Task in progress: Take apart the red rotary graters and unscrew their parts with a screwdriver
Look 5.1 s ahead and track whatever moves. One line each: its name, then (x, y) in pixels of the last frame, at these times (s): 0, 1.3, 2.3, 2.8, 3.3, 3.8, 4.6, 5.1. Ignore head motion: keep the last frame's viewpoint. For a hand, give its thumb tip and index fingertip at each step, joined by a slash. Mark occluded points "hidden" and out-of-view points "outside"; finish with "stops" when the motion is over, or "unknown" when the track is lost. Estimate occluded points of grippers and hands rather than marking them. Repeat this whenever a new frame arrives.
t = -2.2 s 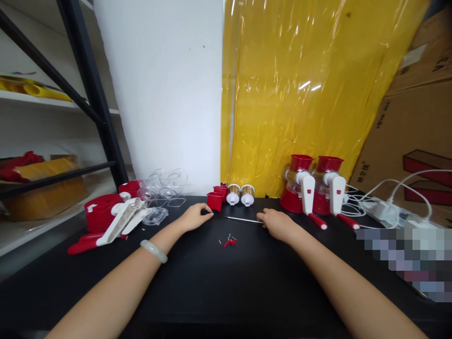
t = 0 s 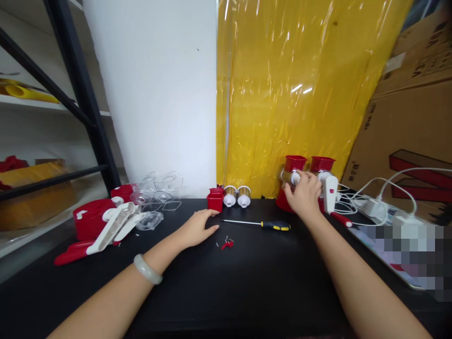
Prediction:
red grater base: (283, 200) (288, 199) (279, 199) (275, 202) (274, 202) (274, 202) (297, 216) (272, 249)
red square food pusher: (295, 163) (295, 162) (285, 160) (283, 163) (282, 162) (280, 163) (298, 150) (275, 179)
white crank with red grip: (304, 193) (303, 187) (294, 185) (290, 195) (289, 200) (289, 200) (280, 208) (243, 244)
metal grater drum: (289, 176) (290, 177) (281, 175) (278, 178) (277, 178) (277, 178) (305, 175) (285, 208)
clear plastic grater housing: (290, 175) (290, 177) (281, 174) (278, 178) (277, 177) (277, 177) (302, 174) (281, 205)
left hand: (218, 226)/(220, 215) (219, 227)/(221, 219) (219, 227)/(221, 219) (218, 227)/(221, 219) (218, 227)/(220, 219) (216, 227)/(220, 219) (225, 212)/(228, 207) (289, 229)/(267, 198)
right hand: (287, 184)/(298, 172) (296, 189)/(304, 184) (288, 188)/(296, 182) (284, 190)/(293, 185) (291, 181)/(296, 181) (276, 166)/(279, 165) (280, 151)/(298, 153) (262, 175)/(278, 173)

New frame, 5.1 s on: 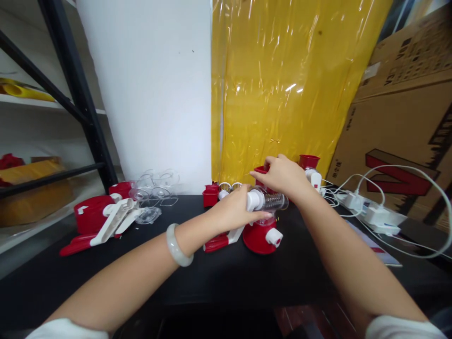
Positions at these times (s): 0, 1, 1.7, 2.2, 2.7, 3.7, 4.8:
red grater base: (261, 236) (243, 227) stops
red square food pusher: (263, 176) (250, 174) (230, 156) (211, 166) (204, 177) (213, 179) (213, 169)
white crank with red grip: (235, 233) (220, 212) stops
metal grater drum: (271, 201) (252, 197) stops
clear plastic grater housing: (268, 199) (252, 193) stops
left hand: (273, 218)/(257, 192) (245, 206)/(245, 186) (230, 171)/(226, 139) (219, 175)/(211, 157) (212, 179)/(198, 171) (221, 181)/(206, 173) (213, 167)/(211, 167)
right hand: (252, 172)/(267, 170) (242, 174)/(246, 162) (224, 167)/(230, 137) (220, 173)/(219, 167) (233, 260)/(228, 257) (229, 257)/(223, 256) (229, 254)/(222, 253)

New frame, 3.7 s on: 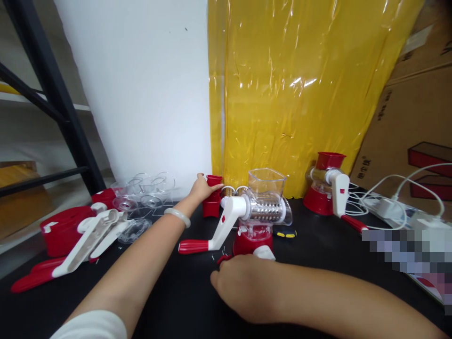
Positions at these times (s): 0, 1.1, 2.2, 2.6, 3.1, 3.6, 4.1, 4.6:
red square food pusher: (214, 183) (214, 171) (217, 181) (219, 184) (213, 184) stops
white crank with red grip: (221, 232) (221, 232) (221, 232) (221, 232) (221, 232) (221, 232) (228, 217) (224, 217)
left hand: (223, 185)/(206, 175) (214, 168)/(211, 168) (223, 174)/(223, 175) (228, 175)/(226, 175) (213, 170)/(211, 163) (212, 167)/(211, 164) (245, 213)/(241, 195) (238, 211)/(239, 192)
right hand: (235, 297)/(227, 293) (235, 292)/(224, 288) (197, 299)/(188, 284) (196, 287)/(188, 280) (204, 289)/(197, 277) (203, 279)/(199, 258) (295, 166)/(287, 183) (268, 230)/(261, 220)

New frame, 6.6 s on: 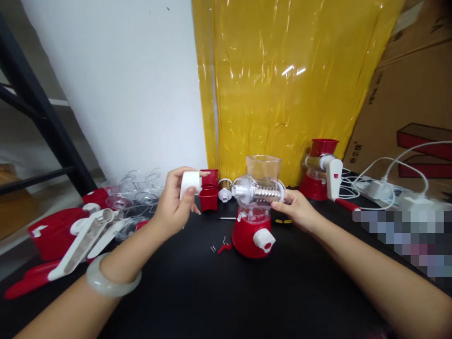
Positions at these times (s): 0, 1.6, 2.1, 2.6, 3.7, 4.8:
red grater base: (252, 236) (252, 236) (252, 236) (252, 236) hidden (255, 246)
white crank with red grip: (185, 191) (174, 240) (174, 240) (171, 239) (194, 247) (194, 247)
metal grater drum: (268, 193) hidden hidden hidden hidden (254, 190)
clear plastic grater housing: (259, 186) (259, 186) (259, 186) (259, 186) (260, 197) (256, 196)
left hand: (190, 189)/(189, 176) (208, 222)/(201, 222) (208, 222)/(201, 222) (206, 218)/(198, 221) unknown

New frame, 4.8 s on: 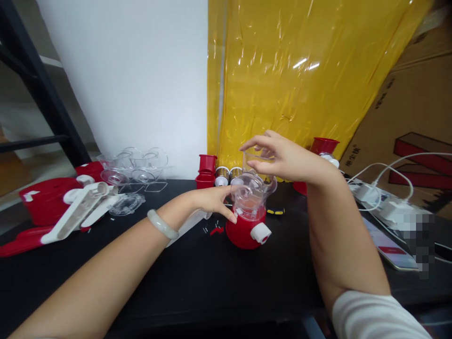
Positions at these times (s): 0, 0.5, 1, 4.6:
clear plastic grater housing: (253, 184) (257, 184) (276, 178) (269, 186)
right hand: (249, 166)/(241, 154) (264, 174)/(243, 142) (279, 153)/(270, 130) (258, 171)/(269, 163)

